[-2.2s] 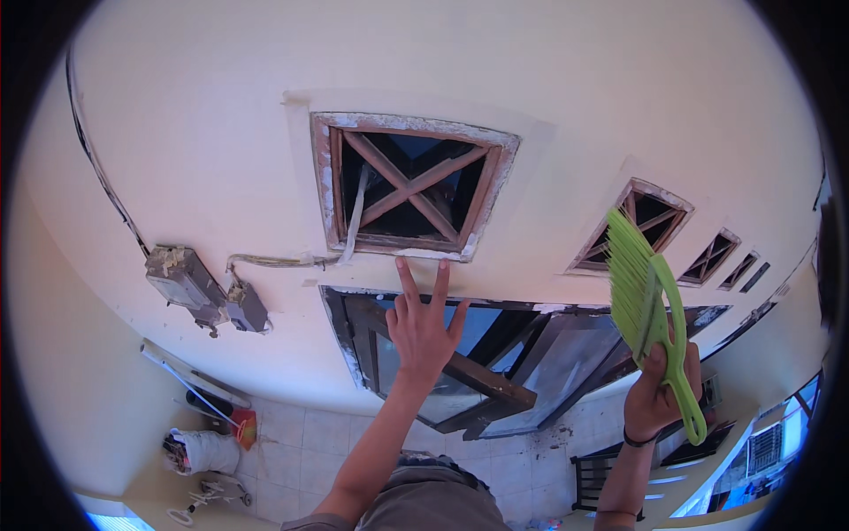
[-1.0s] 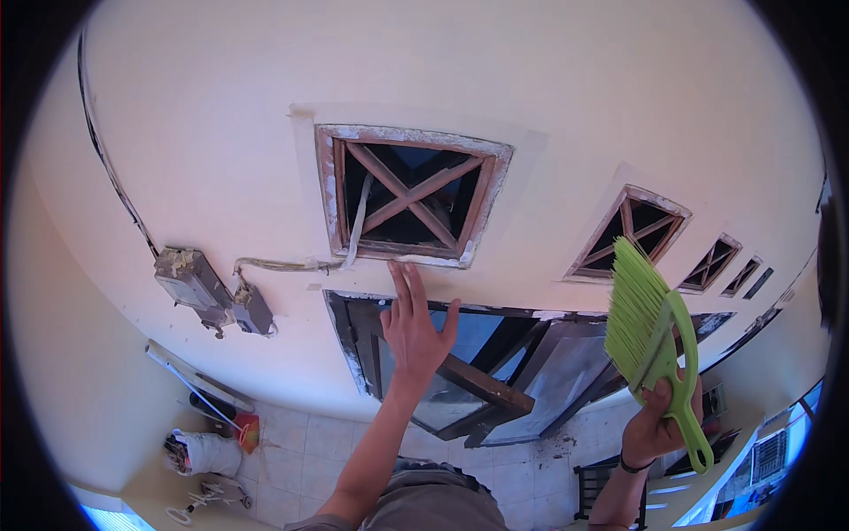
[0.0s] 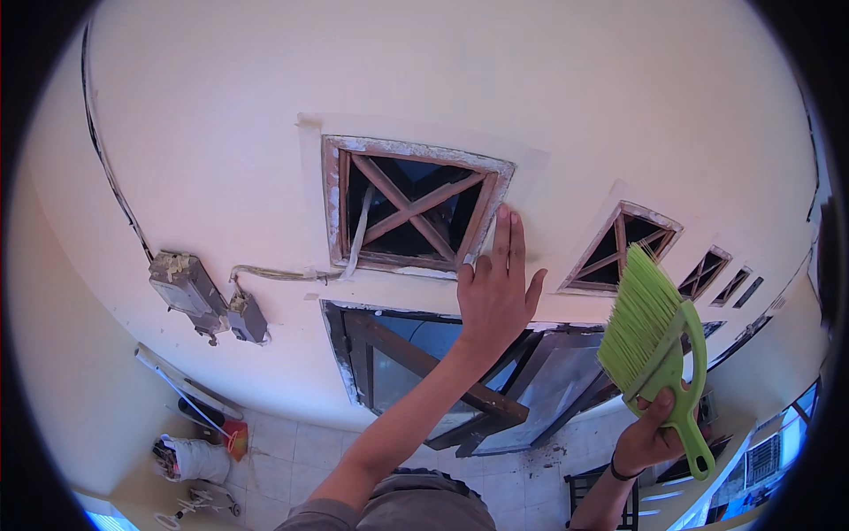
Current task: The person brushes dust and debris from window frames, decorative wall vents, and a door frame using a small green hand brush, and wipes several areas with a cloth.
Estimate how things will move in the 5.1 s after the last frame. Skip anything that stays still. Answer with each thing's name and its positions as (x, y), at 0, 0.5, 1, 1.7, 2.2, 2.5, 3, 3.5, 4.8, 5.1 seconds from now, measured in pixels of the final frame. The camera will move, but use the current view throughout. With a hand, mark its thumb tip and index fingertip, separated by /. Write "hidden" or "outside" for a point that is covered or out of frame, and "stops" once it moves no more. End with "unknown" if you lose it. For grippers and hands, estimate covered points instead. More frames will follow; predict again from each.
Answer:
green hand brush: (657, 345) (524, 274) (435, 311) (434, 238) (351, 261) (363, 268) (332, 317) (413, 285) (567, 502) (581, 482)
left hand: (536, 272)/(509, 218) (413, 370)/(385, 334) (335, 491)/(309, 477) (327, 494)/(299, 492) (338, 510)/(312, 509) (334, 502)/(309, 502) (331, 503)/(309, 502) (329, 497)/(310, 489) (352, 182)/(295, 102) (349, 159)/(300, 102)
right hand: (669, 395)/(670, 379) (531, 324)/(548, 285) (487, 333)/(471, 290) (421, 299)/(402, 250) (393, 299)/(359, 256) (389, 313)/(358, 276) (377, 325)/(342, 290) (442, 323)/(426, 283) (564, 506)/(558, 516) (580, 488)/(572, 500)

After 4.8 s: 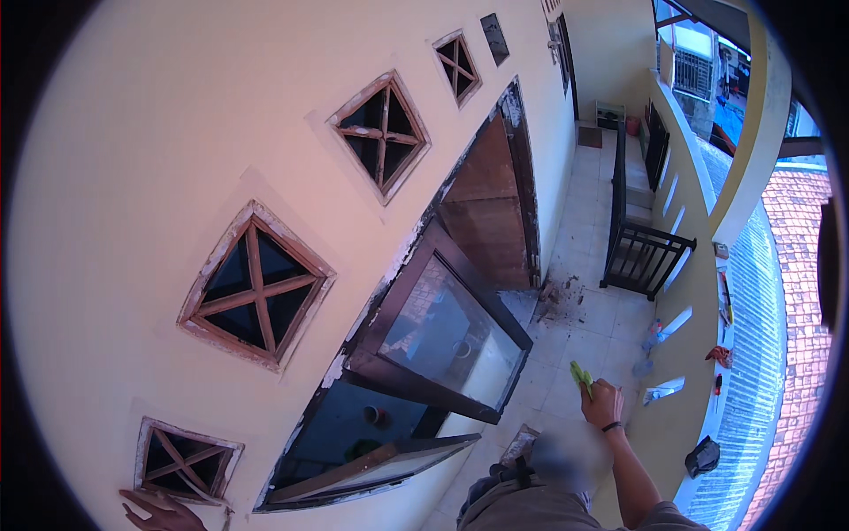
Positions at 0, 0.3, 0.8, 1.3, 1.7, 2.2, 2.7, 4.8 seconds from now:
green hand brush: (582, 380) (569, 358) (623, 402) hidden hidden hidden hidden hidden
left hand: (161, 488)/(119, 495) (152, 474)/(120, 489) (414, 268)/(403, 215) (400, 277)/(386, 222) (458, 462)/(438, 425) (410, 440)/(378, 414) unknown
right hand: (585, 385)/(592, 394) (573, 365)/(582, 375) (628, 397)/(631, 406) (654, 461)/(653, 471) (625, 465)/(628, 469) (637, 471)/(640, 479) (607, 480)/(611, 482) (657, 480)/(674, 475)

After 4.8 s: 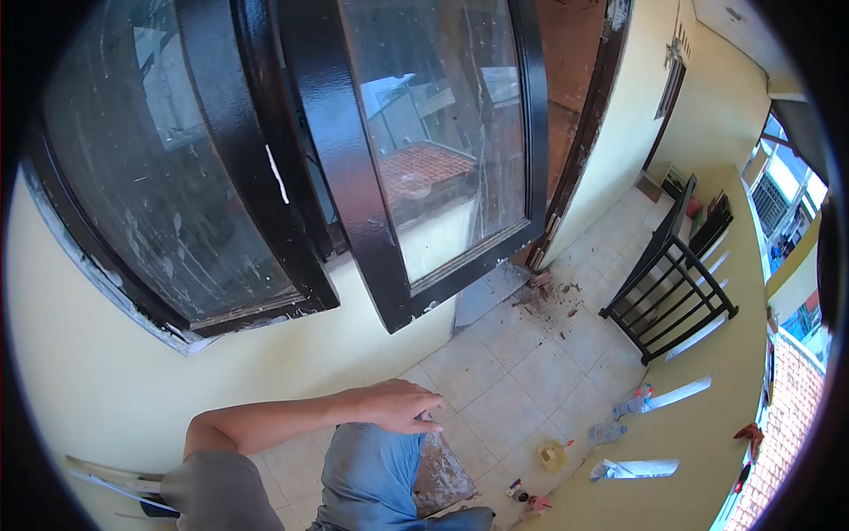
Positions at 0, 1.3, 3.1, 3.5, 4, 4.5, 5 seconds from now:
green hand brush: hidden (195, 396) (230, 326) (236, 328) (297, 371) (471, 309) (510, 254)
left hand: (438, 429)/(440, 407) (339, 509)/(294, 480) outside outside/(237, 526) outside/(244, 507) (315, 504)/(260, 465) (308, 486)/(249, 446)
right hand: outside (234, 412)/(197, 393) (237, 353)/(244, 350) (250, 355)/(253, 353) (312, 389)/(314, 385) (532, 288)/(535, 302) (536, 246)/(547, 264)

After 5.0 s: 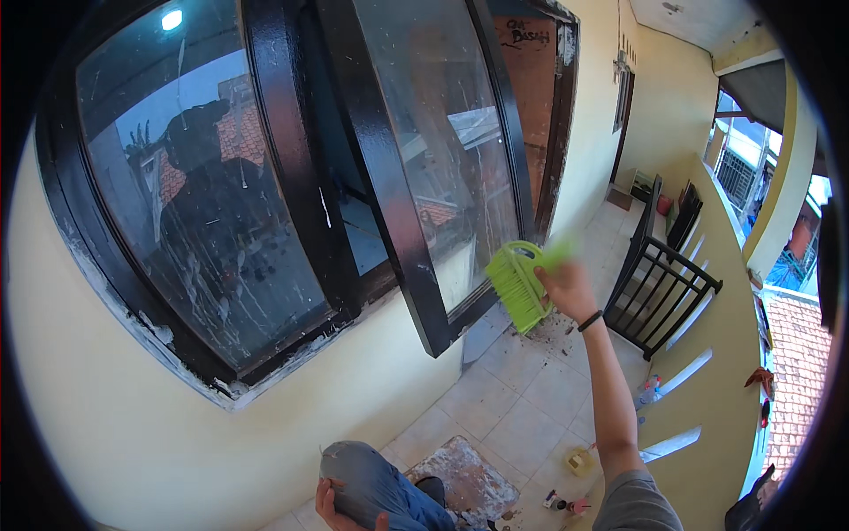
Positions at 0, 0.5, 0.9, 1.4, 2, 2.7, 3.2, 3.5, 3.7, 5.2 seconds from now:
green hand brush: (521, 281) (493, 325) (499, 321) (477, 338) (575, 270) (519, 129) (481, 341) (584, 246) (466, 345) (556, 253)
left hand: (385, 505)/(325, 478) (390, 511)/(330, 482) (383, 513)/(322, 485) (382, 515)/(319, 488) (390, 520)/(323, 492) (382, 507)/(325, 480) (396, 503)/(340, 482) (399, 508)/(339, 487) (387, 516)/(326, 496) (388, 516)/(325, 487)
right hand: (541, 272)/(550, 284) (515, 314)/(507, 318) (522, 293)/(512, 300) (506, 315)/(501, 317) (560, 268)/(568, 273) (523, 151)/(533, 159) (508, 320)/(515, 320) (566, 257)/(574, 264) (488, 323)/(492, 328) (566, 271)/(568, 269)

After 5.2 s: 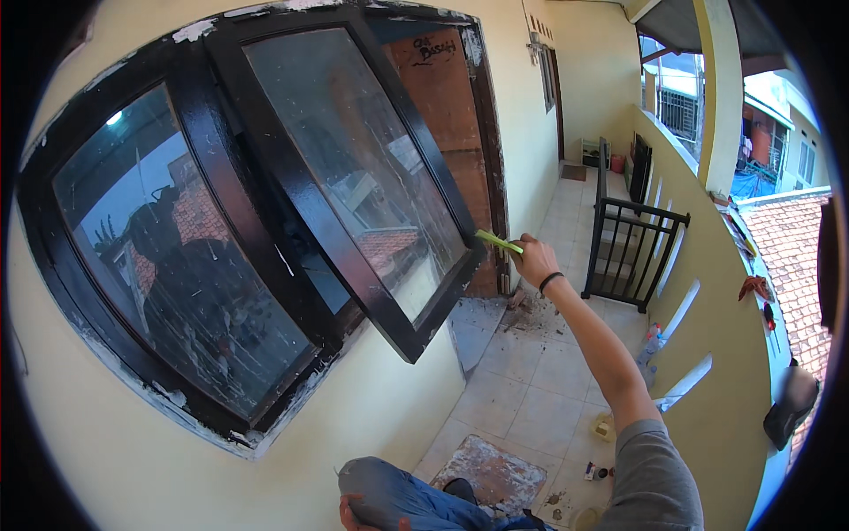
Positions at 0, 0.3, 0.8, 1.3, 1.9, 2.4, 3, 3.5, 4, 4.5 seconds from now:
green hand brush: (499, 243) (495, 246) (495, 252) (289, 142) (183, 71) (210, 31) (388, 27) (397, 29) (436, 136) (483, 193)
left hand: (412, 516)/(347, 502) (411, 510)/(348, 495) (396, 377)/(363, 361) (417, 348)/(391, 347) (411, 350)/(386, 342) (407, 352)/(381, 339) (417, 349)/(385, 333) (419, 349)/(391, 332) (419, 353)/(392, 344) (410, 351)/(387, 345)
right hand: (513, 256)/(515, 253) (504, 261)/(508, 262) (498, 263)/(508, 265) (313, 124)/(319, 143) (221, 28)/(239, 45) (246, 6)/(261, 21) (391, 6)/(401, 12) (401, 23)/(414, 27) (440, 148)/(449, 156) (491, 188)/(497, 203)

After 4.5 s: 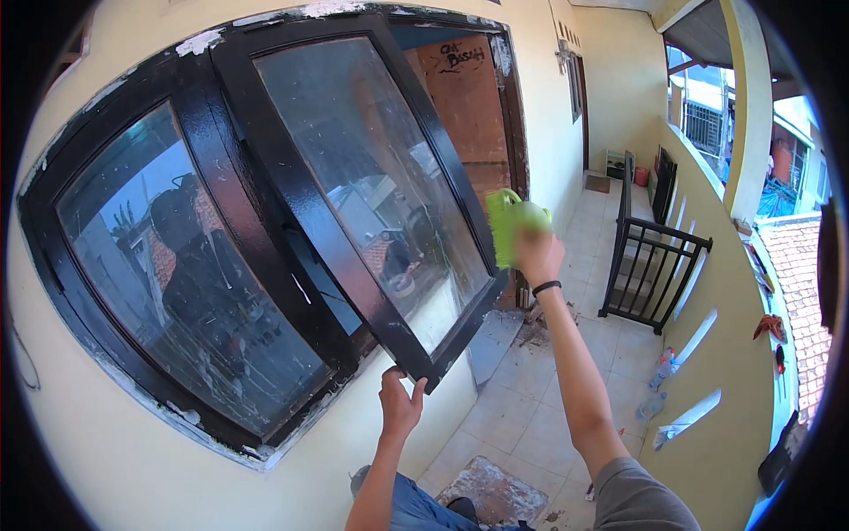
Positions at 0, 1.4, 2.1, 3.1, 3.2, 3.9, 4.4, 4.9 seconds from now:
green hand brush: (511, 226) (331, 61) (305, 16) (509, 373) (476, 343) (546, 286) (550, 301) (493, 358)
left hand: (425, 381)/(403, 373) (434, 384)/(413, 380) (433, 383)/(414, 378) (426, 394)/(414, 376) (421, 395)/(408, 379) (431, 385)/(416, 373) (315, 489)/(307, 478) outside
right hand: (520, 221)/(525, 236) (357, 46)/(359, 68) (319, 22)/(318, 39) (515, 348)/(509, 343) (499, 337)/(500, 338) (540, 303)/(542, 311) (541, 316)/(536, 323) (498, 390)/(494, 390)

